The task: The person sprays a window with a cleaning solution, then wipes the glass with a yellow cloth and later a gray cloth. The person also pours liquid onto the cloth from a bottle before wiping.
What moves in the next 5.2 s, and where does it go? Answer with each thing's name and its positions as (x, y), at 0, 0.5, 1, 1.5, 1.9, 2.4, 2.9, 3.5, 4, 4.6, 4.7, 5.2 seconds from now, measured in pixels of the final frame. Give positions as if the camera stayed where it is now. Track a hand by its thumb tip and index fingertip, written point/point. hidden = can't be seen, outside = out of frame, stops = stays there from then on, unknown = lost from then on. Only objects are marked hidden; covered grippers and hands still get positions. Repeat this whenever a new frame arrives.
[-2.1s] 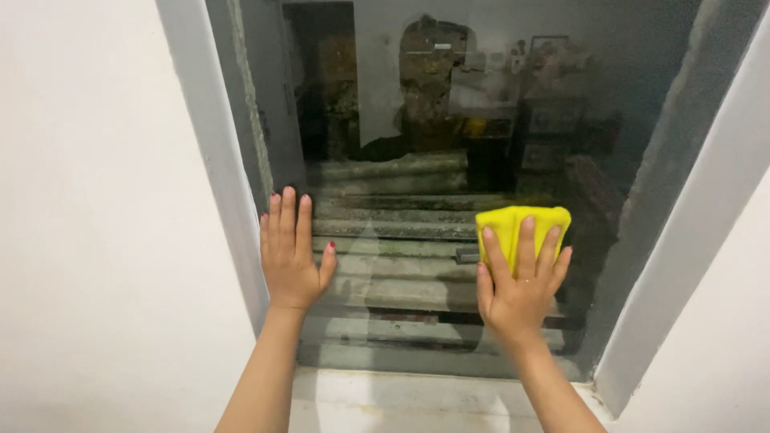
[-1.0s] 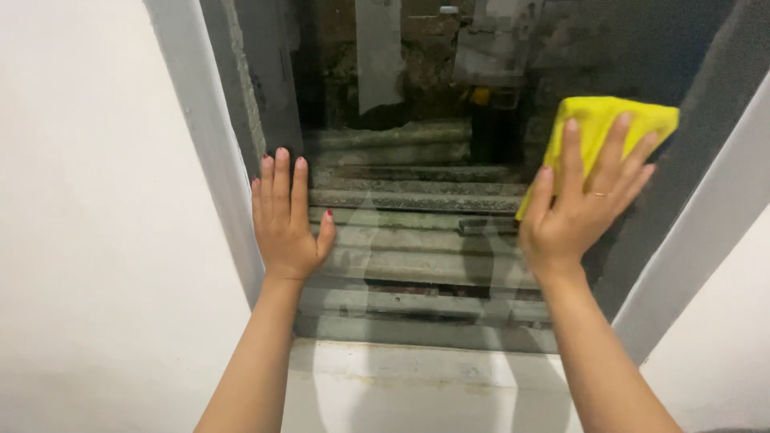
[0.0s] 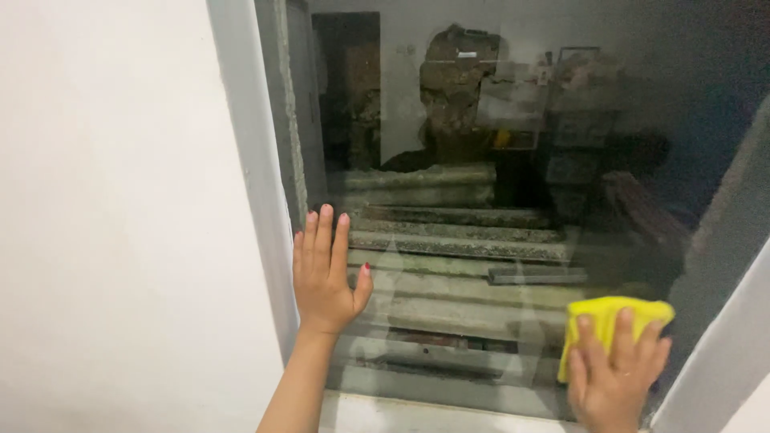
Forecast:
yellow cloth: (614, 331) (593, 316) (550, 300) (566, 260) (647, 240) (590, 258) (496, 284) (454, 265) (354, 284) (381, 265) (432, 236) (357, 226)
left hand: (367, 264)/(343, 217) (368, 266)/(345, 219) (369, 269)/(346, 221) (368, 268)/(346, 220) (366, 267)/(344, 219) (331, 273)/(309, 226) (261, 250)/(225, 201) (257, 250)/(225, 204) (260, 254)/(226, 210) (258, 254)/(225, 211) (256, 255)/(223, 211) (260, 260)/(227, 217)
right hand: (574, 354)/(585, 319) (552, 335)/(561, 303) (521, 318)/(519, 290) (526, 285)/(530, 248) (596, 256)/(628, 218) (540, 273)/(564, 237) (462, 297)/(474, 265) (422, 279)/(430, 246) (338, 306)/(321, 278) (357, 286)/(350, 257) (406, 253)/(407, 217) (338, 252)/(321, 219)

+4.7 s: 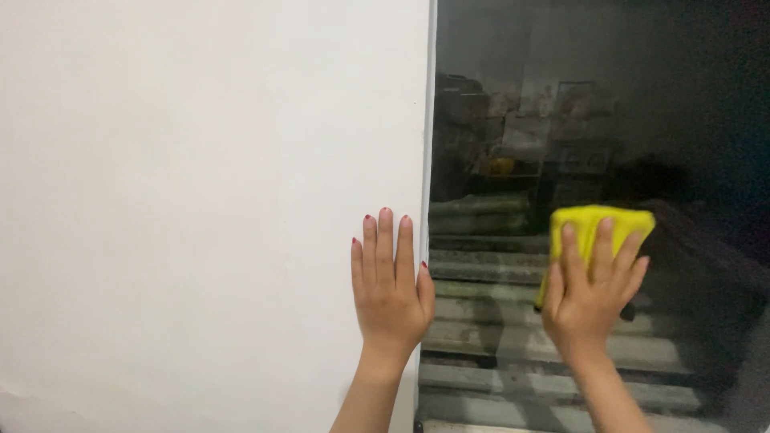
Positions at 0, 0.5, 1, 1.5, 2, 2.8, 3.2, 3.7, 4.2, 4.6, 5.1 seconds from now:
yellow cloth: (597, 243) (517, 234) (486, 216) (553, 299) (574, 349) (648, 317) outside (731, 302) (716, 293) outside outside
left hand: (423, 265)/(406, 219) (429, 270)/(410, 225) (416, 271)/(399, 226) (414, 271)/(396, 226) (419, 354)/(398, 309) (430, 347)/(421, 313) (534, 342)/(530, 298) (607, 315)/(599, 267) (652, 300)/(650, 251) (660, 303)/(649, 252) (631, 230)/(627, 173)
right hand: (557, 262)/(569, 225) (488, 263)/(484, 228) (454, 241)/(445, 208) (507, 311)/(528, 282) (530, 360)/(547, 329) (593, 324)/(625, 294) (725, 338)/(765, 306) (680, 332)/(695, 295) (678, 325)/(680, 291) (759, 226)/outside outside

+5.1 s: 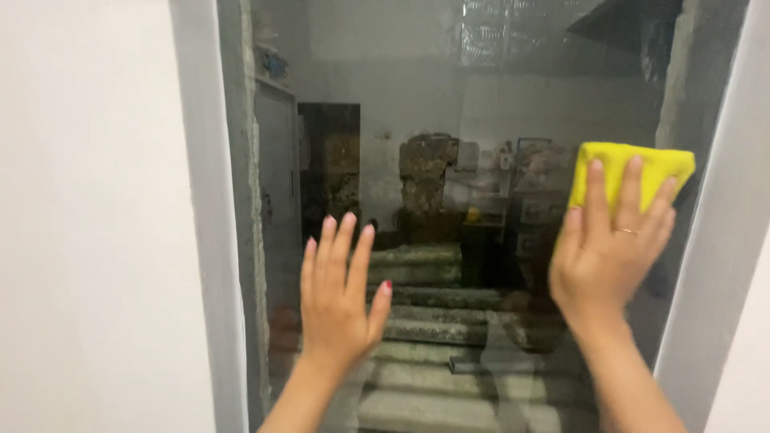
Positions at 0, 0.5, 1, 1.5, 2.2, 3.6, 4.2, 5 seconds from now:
yellow cloth: (627, 188) (596, 140) (536, 102) (493, 54) (455, 75) (365, 86) (350, 168) outside
left hand: (388, 283)/(368, 230) (353, 197)/(333, 143) (328, 122)/(300, 63) (322, 81)/(296, 29) (320, 54)/(317, 27) (315, 58)/(318, 27) (322, 57)/(320, 30) (309, 44)/(297, 2)
right hand: (578, 205)/(596, 162) (557, 165)/(569, 115) (510, 152)/(504, 101) (460, 93)/(463, 41) (436, 116)/(418, 79) (347, 134)/(331, 92) (343, 215)/(324, 184) outside

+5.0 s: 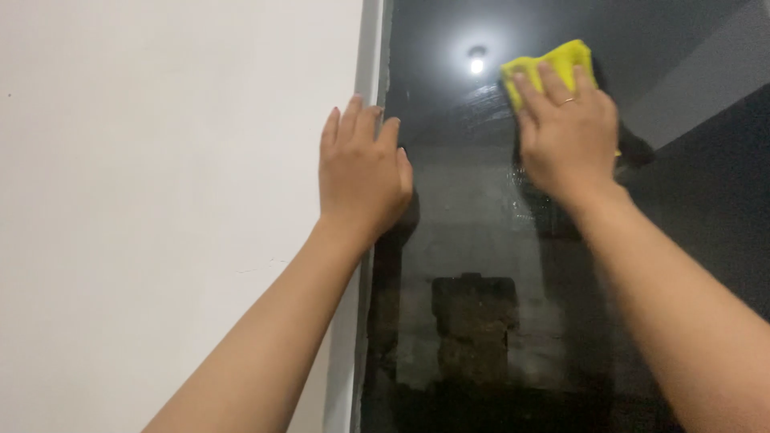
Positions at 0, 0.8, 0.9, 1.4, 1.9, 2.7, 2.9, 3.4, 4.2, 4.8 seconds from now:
yellow cloth: (552, 82) (633, 48) (569, 55) (673, 53) (686, 39) (746, 2) outside (670, 251) (719, 379) outside
left hand: (399, 152)/(391, 119) (375, 125)/(369, 91) (367, 125)/(368, 89) (365, 125)/(364, 90) (372, 117)/(374, 85) (391, 113)/(376, 83) (402, 117)/(397, 99) (485, 299)/(480, 250) outside/(462, 379) outside/(464, 374)
right hand: (520, 108)/(522, 74) (595, 73)/(609, 33) (534, 86)/(533, 48) (643, 86)/(640, 50) (644, 58)/(651, 25) (712, 25)/outside outside (643, 302)/(640, 249) (688, 421)/(682, 374) outside

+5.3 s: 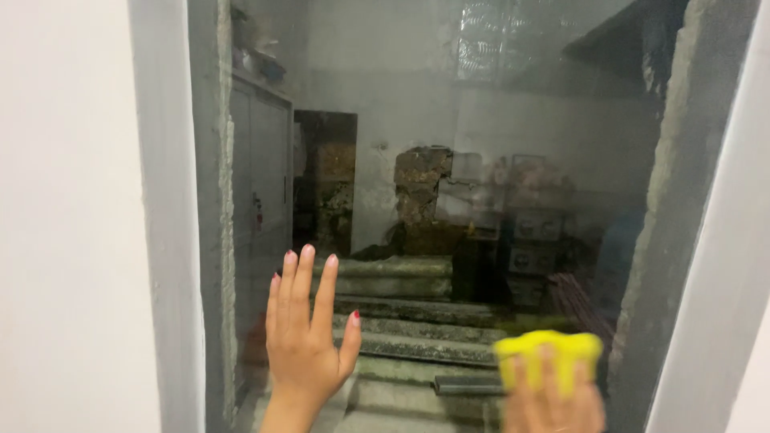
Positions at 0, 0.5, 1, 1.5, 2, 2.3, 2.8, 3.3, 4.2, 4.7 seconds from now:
yellow cloth: (549, 363) (548, 341) (537, 312) (587, 307) (620, 357) (467, 391) (404, 362) (381, 318) (295, 392) (258, 381)
left hand: (355, 315)/(333, 261) (355, 317)/(332, 263) (360, 307)/(335, 257) (362, 306)/(338, 255) (269, 361)/(247, 315) (223, 360)/(199, 316) (200, 359)/(182, 310) (188, 374)/(185, 312) (169, 384)/(177, 321) (177, 381)/(173, 318)
right hand: (515, 387)/(517, 360) (512, 371)/(520, 333) (497, 340)/(503, 300) (540, 321)/(561, 292) (574, 375)/(589, 333) (440, 420)/(434, 386) (366, 389)/(372, 350) (346, 344)/(348, 299) (277, 413)/(264, 385) (225, 413)/(227, 379)

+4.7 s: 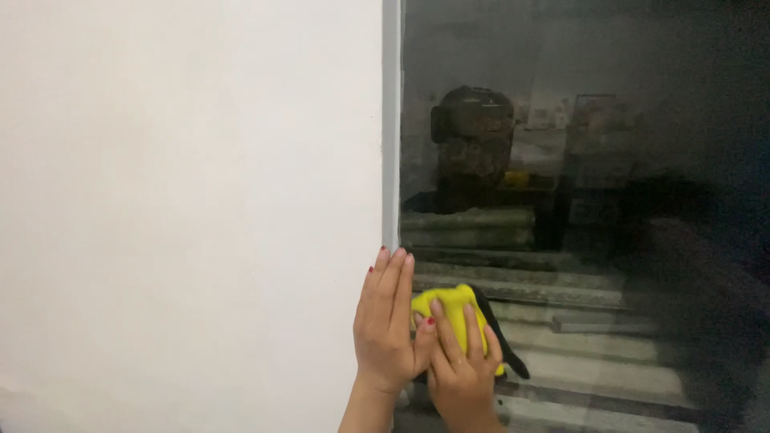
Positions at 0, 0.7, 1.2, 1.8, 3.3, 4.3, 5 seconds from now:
yellow cloth: (452, 319) (489, 305) (611, 247) (750, 276) (628, 353) (620, 377) (537, 332)
left hand: (428, 313)/(410, 261) (436, 311)/(413, 258) (431, 306)/(413, 260) (425, 305)/(414, 261) (420, 301)/(416, 260) (411, 363)/(405, 321) (393, 356)/(393, 316)
right hand: (426, 345)/(425, 317) (470, 335)/(466, 298) (556, 269)/(579, 233) (682, 293)/(724, 256) (579, 375)/(594, 341) (563, 392)/(586, 358) (488, 346)/(507, 311)

